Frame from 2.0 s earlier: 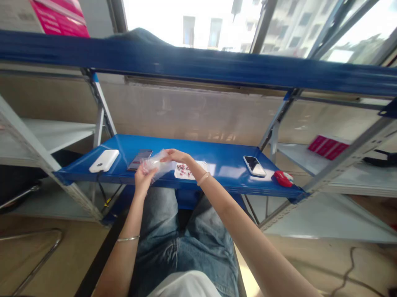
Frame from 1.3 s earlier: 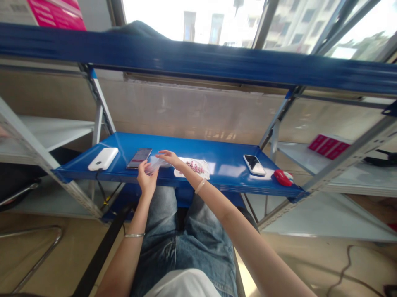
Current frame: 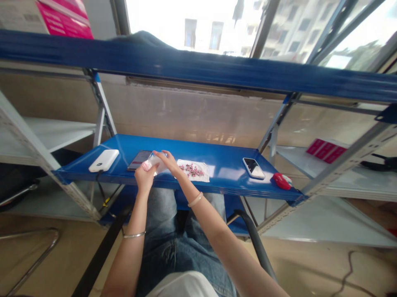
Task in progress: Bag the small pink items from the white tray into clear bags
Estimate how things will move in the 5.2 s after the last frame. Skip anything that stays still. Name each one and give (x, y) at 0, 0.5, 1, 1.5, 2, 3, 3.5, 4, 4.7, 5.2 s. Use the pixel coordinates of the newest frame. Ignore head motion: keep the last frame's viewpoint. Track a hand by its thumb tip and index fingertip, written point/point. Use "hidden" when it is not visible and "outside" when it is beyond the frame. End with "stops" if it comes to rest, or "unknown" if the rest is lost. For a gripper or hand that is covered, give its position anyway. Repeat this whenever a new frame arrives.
stack of clear plastic bags: (156, 163) (163, 173) (167, 173) (158, 168) (156, 167) (155, 166) (154, 174) (155, 176) (157, 176) (153, 174)
left hand: (159, 163)/(153, 164) (153, 162)/(153, 173) (171, 169)/(168, 168) (162, 170)/(157, 167) (159, 169)/(154, 167) (159, 165)/(151, 163) (141, 168)/(148, 170) (144, 166)/(149, 173) (148, 166)/(151, 174) (139, 166)/(146, 171)
right hand: (155, 153)/(161, 151) (169, 163)/(171, 170) (177, 164)/(181, 167) (161, 158)/(166, 155) (162, 158)/(163, 155) (159, 156)/(157, 159) (163, 158)/(160, 168) (164, 160)/(160, 169) (164, 160)/(161, 170) (157, 162)/(157, 167)

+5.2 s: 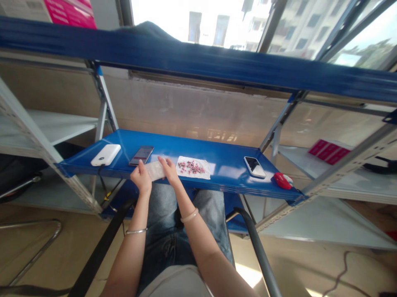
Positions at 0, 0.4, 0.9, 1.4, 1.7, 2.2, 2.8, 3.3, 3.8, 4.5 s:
stack of clear plastic bags: (154, 170) (156, 166) (161, 160) stops
small clear zip bag: hidden hidden hidden hidden hidden hidden (166, 159) (167, 152) (180, 169) (184, 172)
left hand: (140, 161)/(148, 167) (140, 161)/(150, 167) (159, 167)/(155, 165) (156, 166)/(155, 164) (155, 167)/(156, 164) (158, 167)/(155, 163) (160, 164)/(159, 161) (163, 154)/(160, 154) (177, 160)/(176, 157) (185, 168)/(186, 163)
right hand: (159, 158)/(159, 163) (158, 165)/(165, 157) (165, 157)/(171, 148) (168, 161)/(167, 158) (168, 171)/(165, 167) (167, 172)/(164, 169) (167, 173)/(164, 170) (171, 163)/(167, 165) (185, 165)/(184, 167) (188, 164)/(185, 168)

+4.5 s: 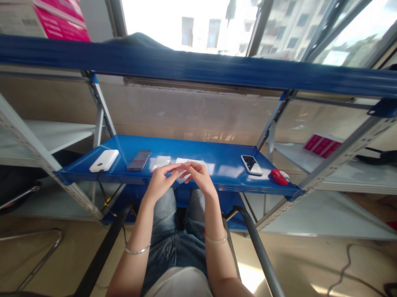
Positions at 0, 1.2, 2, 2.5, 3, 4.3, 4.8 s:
small clear zip bag: (181, 173) (181, 172) (175, 169) (178, 166) (179, 171) (172, 178) (173, 176)
left hand: (182, 170)/(183, 165) (182, 169)/(182, 174) (174, 164)/(174, 169) (180, 166)/(180, 168) (184, 181)/(186, 163) (180, 173)/(176, 168) (181, 176)/(179, 170)
right hand: (184, 165)/(181, 169) (183, 167)/(183, 173) (179, 168)/(181, 169) (182, 165)/(180, 161) (183, 176)/(182, 165) (182, 173)/(182, 173) (181, 165)/(181, 165)

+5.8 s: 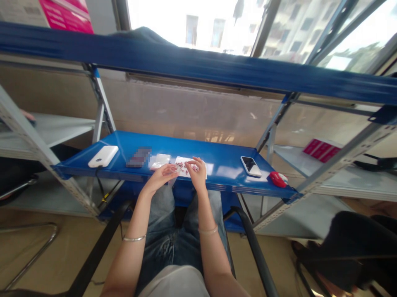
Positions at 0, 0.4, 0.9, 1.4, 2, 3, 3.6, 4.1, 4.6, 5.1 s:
right hand: (186, 163)/(187, 164) (183, 164)/(183, 164) (187, 173)/(188, 173) (186, 163)/(187, 164) (188, 171)/(186, 168) (188, 171)/(187, 171) (184, 161)/(183, 161) (184, 171)/(183, 169) (184, 170)/(183, 171) (177, 165)/(178, 166)

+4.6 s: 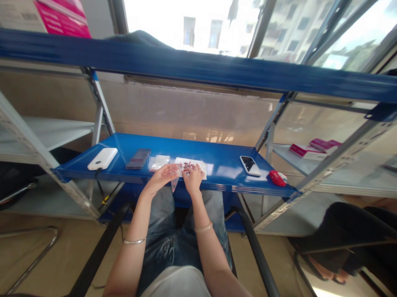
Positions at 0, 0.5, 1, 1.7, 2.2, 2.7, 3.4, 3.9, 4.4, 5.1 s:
left hand: (179, 175)/(178, 166) (179, 174)/(177, 166) (179, 174)/(177, 166) (179, 174)/(177, 166) (181, 176)/(181, 167) (178, 171)/(185, 172) (173, 163)/(187, 171) (176, 165)/(174, 166) stops
right hand: (183, 171)/(183, 171) (177, 166)/(177, 167) (201, 168)/(199, 167) (198, 173)/(199, 173) (195, 166)/(195, 166) (181, 169)/(180, 168) (185, 169)/(184, 168) (189, 168)/(188, 169) stops

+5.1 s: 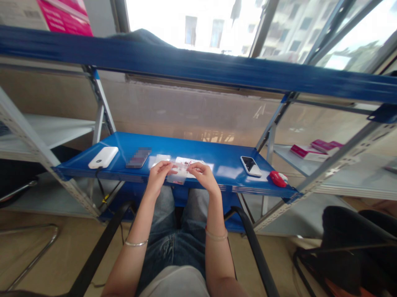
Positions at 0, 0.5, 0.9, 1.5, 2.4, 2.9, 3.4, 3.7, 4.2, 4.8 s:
small clear zip bag: (178, 173) (178, 171) (179, 173) (181, 174) (183, 174) (184, 174) (183, 173) (184, 174) (184, 172) (205, 170)
left hand: (174, 164)/(173, 164) (173, 162)/(173, 162) (175, 163)/(175, 164) (180, 167)/(180, 166) (180, 166)/(183, 165) (182, 166)/(184, 164) (180, 165)/(181, 165) (179, 165)/(180, 165) (180, 165)/(180, 165) (196, 176)/(195, 170)
right hand: (188, 169)/(188, 170) (188, 166)/(188, 167) (186, 167)/(186, 167) (186, 167)/(185, 167) (186, 167)/(184, 166) (183, 167)/(182, 166) (183, 165)/(184, 165) (184, 165)/(185, 166) (192, 169)/(186, 166) (215, 173)/(213, 172)

